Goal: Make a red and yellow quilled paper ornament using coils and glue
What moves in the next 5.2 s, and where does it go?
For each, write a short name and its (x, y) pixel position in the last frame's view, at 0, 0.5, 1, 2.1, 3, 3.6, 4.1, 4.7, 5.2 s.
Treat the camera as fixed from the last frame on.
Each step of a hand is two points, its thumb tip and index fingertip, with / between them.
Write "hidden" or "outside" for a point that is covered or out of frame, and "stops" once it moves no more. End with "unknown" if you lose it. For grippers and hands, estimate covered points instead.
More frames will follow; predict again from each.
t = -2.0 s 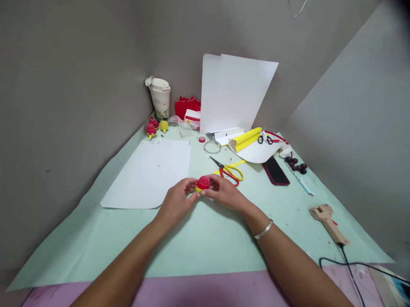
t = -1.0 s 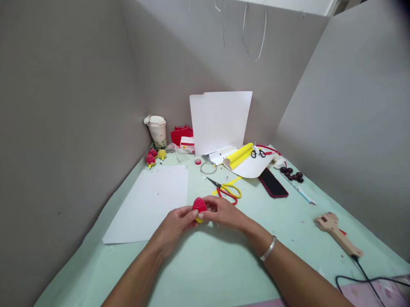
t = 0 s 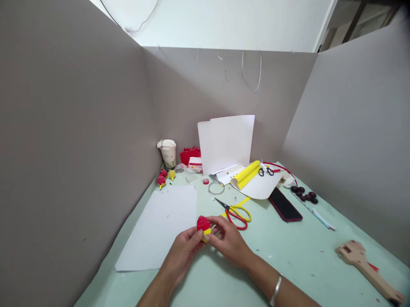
red quilled paper dome: (203, 223) (203, 222) (204, 223) (203, 221) (201, 219) (207, 236) (218, 239) hidden hidden
yellow quilled paper cup: (206, 233) (206, 233) (207, 233) (209, 230) (207, 230) (213, 221) (206, 234) stops
left hand: (206, 229)/(214, 228) (204, 226)/(213, 228) (205, 228)/(213, 224) (206, 226)/(213, 222) (203, 223)/(209, 221) (207, 243)/(207, 229) (205, 231)/(205, 228) (206, 234)/(208, 231) (207, 235)/(205, 225)
right hand: (206, 237)/(204, 220) (207, 240)/(205, 220) (207, 240)/(205, 220) (204, 238)/(209, 227) (205, 239)/(208, 226) (213, 232)/(217, 217) (209, 243)/(207, 231) (206, 245)/(204, 230) (206, 245)/(204, 231)

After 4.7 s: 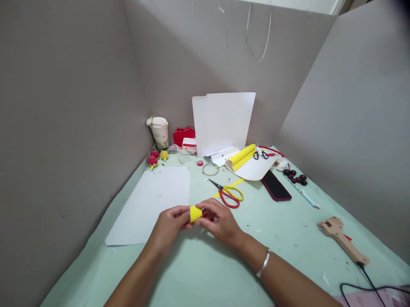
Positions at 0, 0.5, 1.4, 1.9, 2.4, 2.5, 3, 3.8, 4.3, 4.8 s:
left hand: (196, 212)/(198, 209) (197, 213)/(196, 204) (191, 211)/(195, 211) (193, 214)/(199, 207) (191, 212)/(198, 212) (191, 212)/(198, 213) (193, 215)/(203, 212) (191, 207)/(193, 201) (194, 209)/(196, 208) (193, 210)/(195, 208)
right hand: (196, 222)/(194, 208) (196, 222)/(195, 209) (201, 215)/(196, 208) (202, 210)/(195, 212) (201, 213)/(195, 209) (201, 213)/(195, 209) (202, 210)/(193, 210) (205, 206)/(197, 205) (203, 209)/(196, 207) (202, 210)/(196, 208)

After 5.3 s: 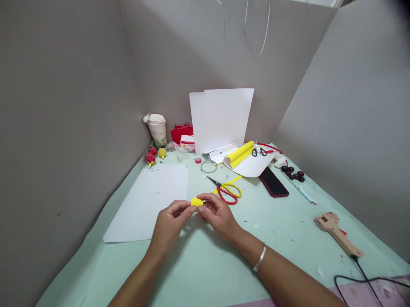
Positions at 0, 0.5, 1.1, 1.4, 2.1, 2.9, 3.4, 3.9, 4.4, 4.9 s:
red quilled paper dome: hidden hidden hidden (207, 214) (192, 209) (187, 207) (189, 209) (190, 210) (193, 209) (194, 210)
yellow quilled paper cup: (197, 203) (196, 204) (197, 203) (212, 189) (210, 194) (200, 208) (198, 212) (198, 214) stops
left hand: (195, 206)/(194, 208) (194, 206)/(194, 212) (194, 205)/(194, 209) (200, 210)/(196, 199) (199, 211)/(190, 200) (190, 210)/(187, 201) (196, 214)/(189, 199) (197, 216)/(189, 201) (197, 217)/(191, 201) (198, 217)/(193, 204)
right hand: (198, 209)/(197, 199) (196, 212)/(196, 201) (197, 211)/(198, 199) (213, 191)/(213, 184) (211, 195)/(210, 189) (199, 213)/(197, 205) (197, 217)/(195, 209) (193, 225)/(192, 209) (195, 222)/(195, 210) (196, 221)/(196, 210)

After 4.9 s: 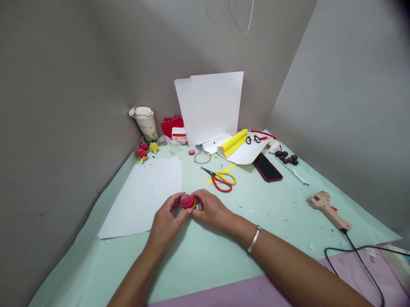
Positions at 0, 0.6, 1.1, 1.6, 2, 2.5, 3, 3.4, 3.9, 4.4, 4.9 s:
red quilled paper dome: (187, 201) (187, 201) (188, 202) (188, 202) (187, 202) (190, 201) (192, 200) (190, 202) (195, 195) (194, 196) (191, 200)
right hand: (190, 212)/(190, 201) (190, 212)/(190, 202) (190, 214)/(190, 201) (203, 208)/(194, 194) (196, 213)/(192, 193) (191, 213)/(189, 196) (193, 208)/(190, 195) (194, 211)/(190, 195) (196, 204)/(194, 192) (196, 207)/(194, 194) (194, 211)/(191, 194)

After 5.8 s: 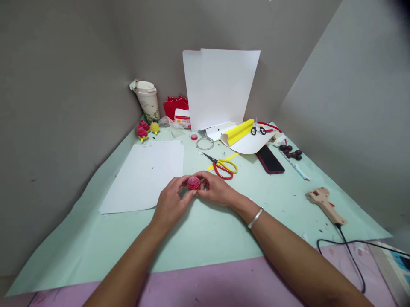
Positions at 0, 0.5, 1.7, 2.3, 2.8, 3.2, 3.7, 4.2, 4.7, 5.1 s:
right hand: (194, 193)/(191, 180) (195, 194)/(191, 179) (193, 193)/(191, 178) (194, 194)/(192, 178) (194, 193)/(192, 181) (196, 184)/(192, 177) (197, 180)/(192, 175) (194, 181)/(192, 176) (192, 186)/(192, 175) (191, 186)/(192, 175)

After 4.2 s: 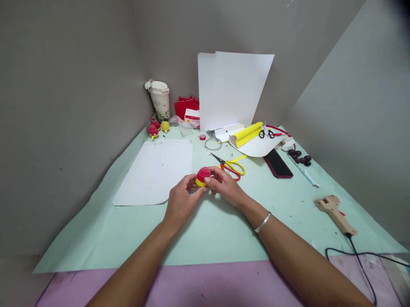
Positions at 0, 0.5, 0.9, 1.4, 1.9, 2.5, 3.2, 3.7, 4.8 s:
right hand: (204, 179)/(202, 174) (202, 183)/(201, 173) (201, 184)/(202, 173) (201, 186)/(200, 175) (201, 190)/(200, 175) stops

